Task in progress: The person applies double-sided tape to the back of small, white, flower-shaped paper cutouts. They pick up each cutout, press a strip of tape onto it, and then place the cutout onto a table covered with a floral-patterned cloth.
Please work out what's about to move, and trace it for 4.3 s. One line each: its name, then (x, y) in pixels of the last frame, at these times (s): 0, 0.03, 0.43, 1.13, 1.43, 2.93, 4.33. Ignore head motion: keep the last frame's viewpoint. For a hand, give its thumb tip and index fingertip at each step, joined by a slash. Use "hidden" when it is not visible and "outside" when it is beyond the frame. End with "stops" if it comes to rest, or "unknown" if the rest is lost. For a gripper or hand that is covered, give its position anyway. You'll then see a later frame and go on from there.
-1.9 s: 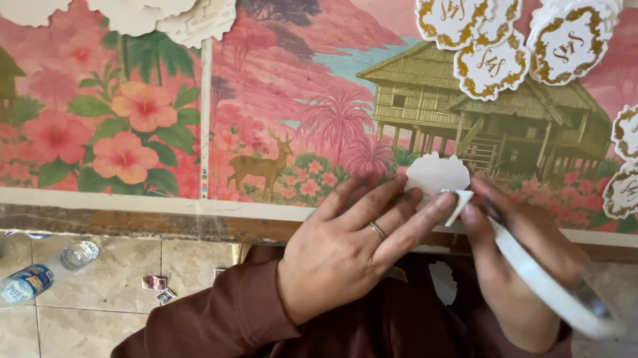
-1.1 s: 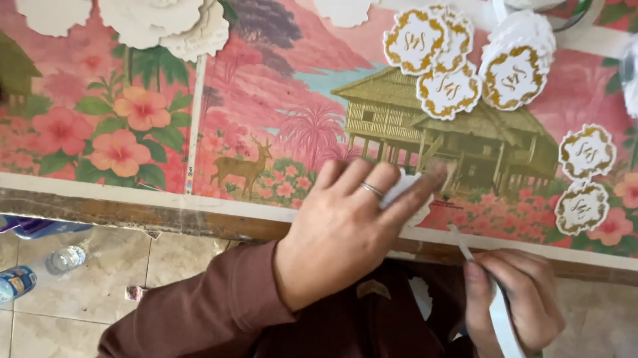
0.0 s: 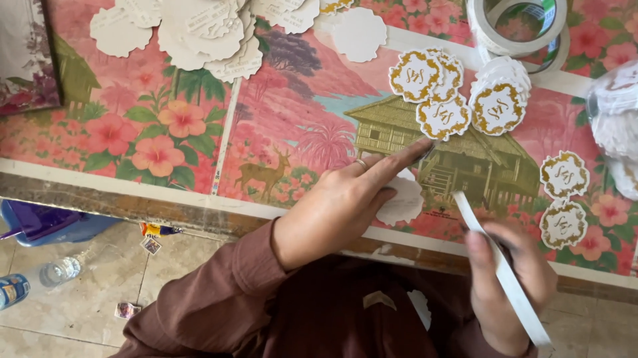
white double-sided tape roll: (518, 293) (515, 287) (472, 269) (483, 280) (468, 304) (479, 268) (518, 315)
small cutter blade: (427, 154) (425, 156) (333, 81) (406, 268) (398, 226) (381, 205) (399, 179)
white flower-shaped cutout: (396, 194) (395, 194) (343, 155) (288, 110) stops
white flower-shaped cutout: hidden hidden (385, 199) (380, 246) (380, 238) (366, 189) (381, 211)
left hand: (390, 192)/(424, 142) (390, 192)/(425, 143) (330, 150)/(320, 74) (371, 274)/(399, 262) (363, 240)/(385, 215) (346, 229)/(371, 201) (365, 210)/(394, 172)
right hand: (470, 233)/(480, 227) (465, 228)/(476, 220) (405, 210)/(413, 192) (413, 228)/(438, 202) (404, 246)/(419, 226) (405, 220)/(402, 224) (478, 247)/(485, 241)

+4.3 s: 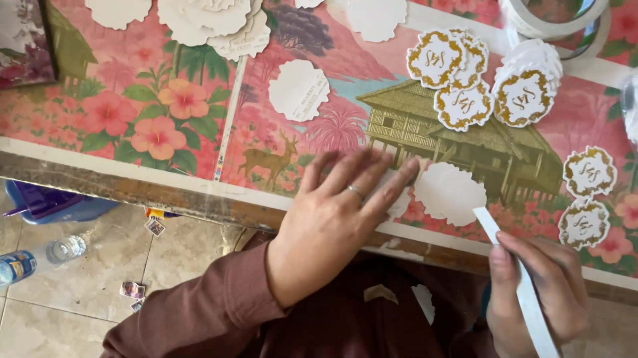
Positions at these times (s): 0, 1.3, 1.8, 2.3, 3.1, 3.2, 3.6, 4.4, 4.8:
white double-sided tape roll: (536, 316) (504, 331) (546, 315) (500, 302) (468, 355) (517, 335) (537, 317) (549, 315) (522, 277)
small cutter blade: (419, 169) (482, 263) (436, 161) (415, 210) (433, 231) (431, 241) (433, 192) (441, 48) (435, 132)
white flower-shaped cutout: (397, 202) (265, 43) stops
white cutout with gold monogram: (449, 192) (449, 192) (449, 192) (449, 192) (449, 192) (449, 192) (449, 192) (441, 159) (440, 207)
white cutout with yellow border: hidden (450, 233) (412, 220) (405, 204) (408, 210) (408, 212) (280, 89) (139, 94) (139, 94)
left hand: (379, 201)/(414, 161) (428, 238)/(473, 254) (393, 215)/(420, 160) (373, 232)/(402, 204) (407, 247)/(437, 223) (401, 253)/(429, 236) (293, 96)/(292, 81) (404, 144)/(433, 44) (422, 216)/(437, 126)
right hand: (497, 244)/(505, 237) (465, 266)/(480, 267) (508, 241)/(522, 230) (433, 231)/(431, 212) (432, 318)/(448, 332) (491, 285)/(506, 282) (510, 252)/(524, 257) (510, 251)/(520, 249) (456, 210)/(491, 207)

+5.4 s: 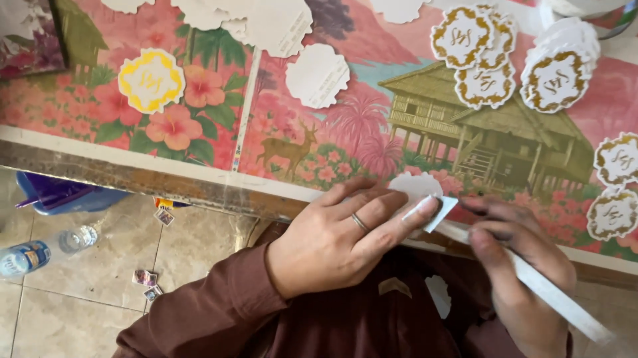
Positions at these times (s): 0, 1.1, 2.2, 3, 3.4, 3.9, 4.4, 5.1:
white double-sided tape roll: (560, 300) hidden (537, 283) (549, 283) (533, 264) (488, 329) (591, 315) (606, 315)
small cutter blade: (442, 212) (447, 224) outside (436, 188) (422, 210) (430, 208) (447, 180) (497, 123)
white cutout with gold monogram: (416, 194) (413, 199) (206, 87) stops
white cutout with gold monogram: hidden hidden (450, 63) (402, 188) (404, 189) (407, 188) (424, 209) (455, 204)
left hand: (390, 229)/(429, 205) (413, 240)/(452, 219) (437, 47)/outside (382, 212)/(420, 184) (387, 230)/(410, 202) (410, 236)/(430, 199) (414, 222)/(445, 176) (446, 188)/(497, 120)
right hand: (474, 231)/(468, 237) (460, 315)/(457, 330) (526, 221)/(532, 213) (467, 223)/(482, 188) (444, 207)/(445, 177) (433, 266)/(444, 268) (561, 275)/(538, 267) (549, 232)/(577, 225)

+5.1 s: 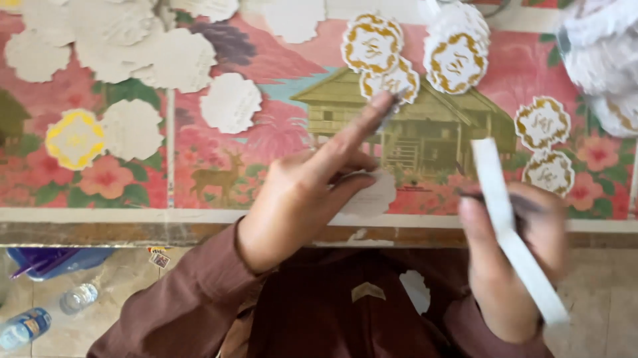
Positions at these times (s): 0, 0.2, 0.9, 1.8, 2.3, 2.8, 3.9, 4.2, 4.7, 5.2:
white double-sided tape roll: (530, 273) (477, 245) (478, 244) (498, 262) (500, 253) (474, 244) (482, 273) (469, 250) (490, 272) (488, 290)
small cutter blade: (389, 111) (382, 98) (248, 54) (258, 68) (263, 75) (366, 139) (374, 186) (366, 200) (375, 209) (389, 160)
white cutout with gold monogram: (367, 194) (362, 185) (270, 136) (221, 99) (290, 160) (339, 205) (179, 100) stops
white cutout with gold monogram: hidden hidden (364, 189) (374, 196) (374, 196) (390, 191) (345, 187) (348, 186) (365, 189) (365, 199)
left hand: (372, 179)/(373, 110) (368, 163)/(371, 102) (262, 105)/(232, 55) (212, 92)/(186, 51) (287, 149)/(251, 74) (356, 192)/(355, 134) (341, 216)/(358, 185) (333, 224)/(353, 195) (381, 248)/(370, 203) (372, 206)/(377, 155)
right hand: (469, 203)/(494, 192) (404, 192)/(424, 169) (400, 196)/(431, 171) (430, 206)/(435, 203) (433, 195)/(441, 189) (393, 206)/(430, 173) (405, 220)/(401, 224) (389, 208)/(383, 210) (430, 205)/(435, 188) (442, 229)/(447, 221)

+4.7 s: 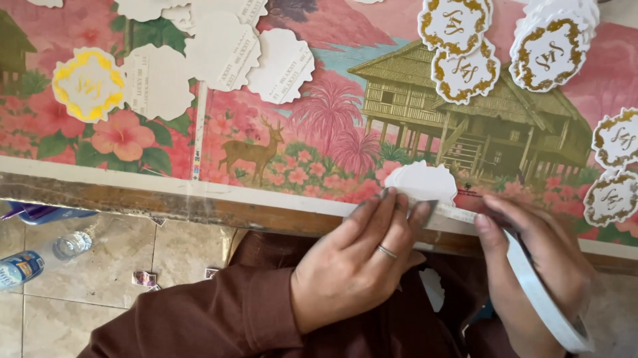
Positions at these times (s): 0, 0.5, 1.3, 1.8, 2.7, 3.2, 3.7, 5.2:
white double-sided tape roll: (543, 296) (539, 316) (576, 301) (550, 277) (537, 331) (546, 318) (520, 296) (545, 304)
small cutter blade: (429, 212) (454, 159) (455, 202) (455, 233) (459, 153) (458, 132) (410, 205) outside
white cutout with gold monogram: (421, 189) (419, 198) (340, 86) (310, 16) stops
white cutout with gold monogram: hidden hidden (416, 184) (423, 188) (419, 190) (411, 191) (410, 194) (275, 34)
left hand: (427, 255)/(426, 206) (418, 206)/(448, 153) (320, 83)/outside (396, 240)/(444, 226) (419, 216)/(456, 149) (421, 177)/(451, 128) (371, 235)/(398, 200) (276, 43)/(271, 1)
right hand: (481, 213)/(491, 196) (494, 242)/(501, 234) (509, 220)/(520, 202) (459, 206)/(452, 184) (481, 255)/(484, 246) (481, 240)/(488, 231) (440, 223)/(438, 200) (502, 218)/(514, 212)

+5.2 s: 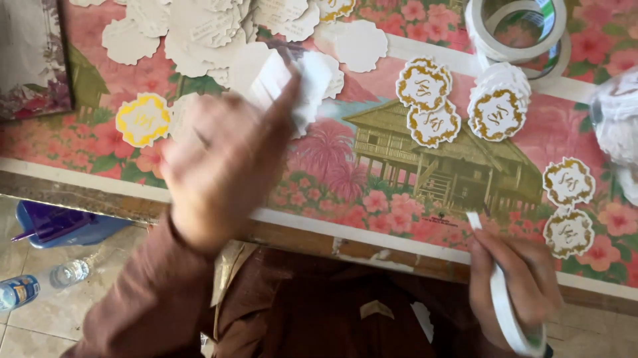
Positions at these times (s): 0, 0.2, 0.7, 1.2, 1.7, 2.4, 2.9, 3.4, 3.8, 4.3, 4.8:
white double-sided tape roll: (513, 313) (507, 305) (503, 298) (505, 300) (544, 304) (508, 306) (527, 321) (535, 347) (535, 313) (524, 308) (529, 307)
small cutter blade: (296, 62) outside (470, 56) (515, 24) (529, 89) (431, 207) (435, 235) (439, 261) (314, 88) (472, 24) (496, 31)
white cutout with gold monogram: (294, 87) (298, 71) (241, 45) stops
white cutout with gold monogram: hidden hidden hidden hidden (455, 183) (412, 208) (418, 214) (422, 228) (290, 98) hidden hidden
left hand: (295, 93)/(296, 68) (284, 54)/outside (400, 103)/(475, 41) (416, 55)/(504, 23) (454, 144)/(529, 80) (389, 228)/(415, 202) (397, 248)/(435, 233) (403, 268)/(435, 256) (293, 106)/(304, 94) (419, 89)/(476, 8) (408, 94)/(501, 22)
right hand: (475, 238)/(483, 232) (474, 232)/(478, 226) (462, 231)/(465, 226) (462, 229)/(464, 220) (517, 244)/(541, 231) (442, 236)/(450, 214) (479, 239)/(483, 223) (504, 293)/(519, 280) (509, 235)/(516, 229) (497, 230)/(499, 223) (495, 234)/(498, 224)

